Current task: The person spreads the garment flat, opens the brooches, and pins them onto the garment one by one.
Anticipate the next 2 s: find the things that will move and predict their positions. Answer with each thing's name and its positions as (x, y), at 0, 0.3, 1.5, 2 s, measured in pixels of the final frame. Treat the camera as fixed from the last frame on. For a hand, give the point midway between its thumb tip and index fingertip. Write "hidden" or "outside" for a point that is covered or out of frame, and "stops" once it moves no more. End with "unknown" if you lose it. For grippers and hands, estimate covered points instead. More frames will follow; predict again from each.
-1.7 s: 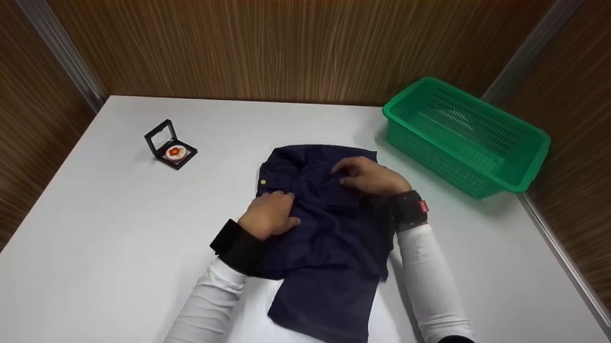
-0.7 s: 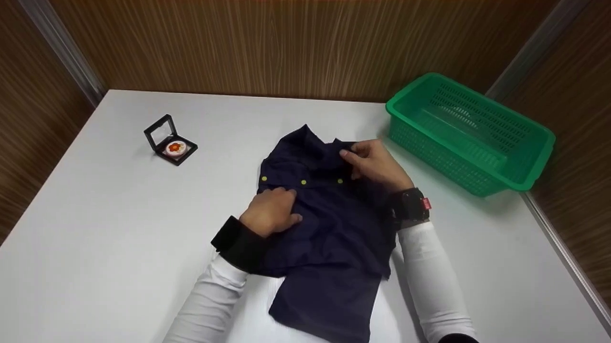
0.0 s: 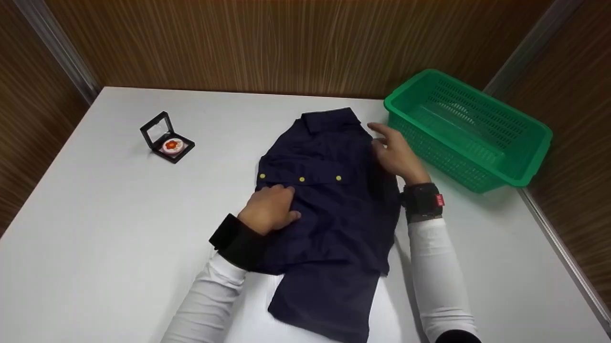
left hand: (301, 200) (301, 201) (318, 204) (298, 202)
right hand: (378, 129) (398, 162) (373, 137) (393, 155)

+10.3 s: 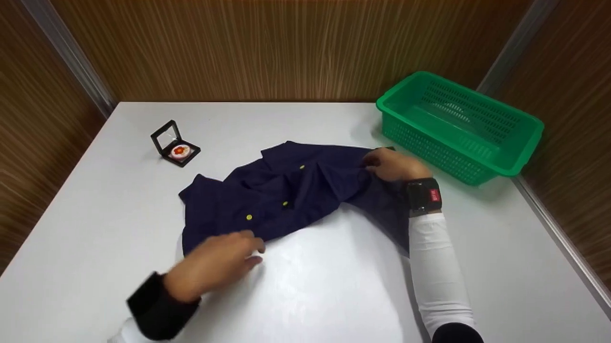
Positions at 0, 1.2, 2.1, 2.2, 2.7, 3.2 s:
navy shirt with yellow buttons: hidden (286, 216) (278, 222) (278, 222) (281, 220) (279, 230)

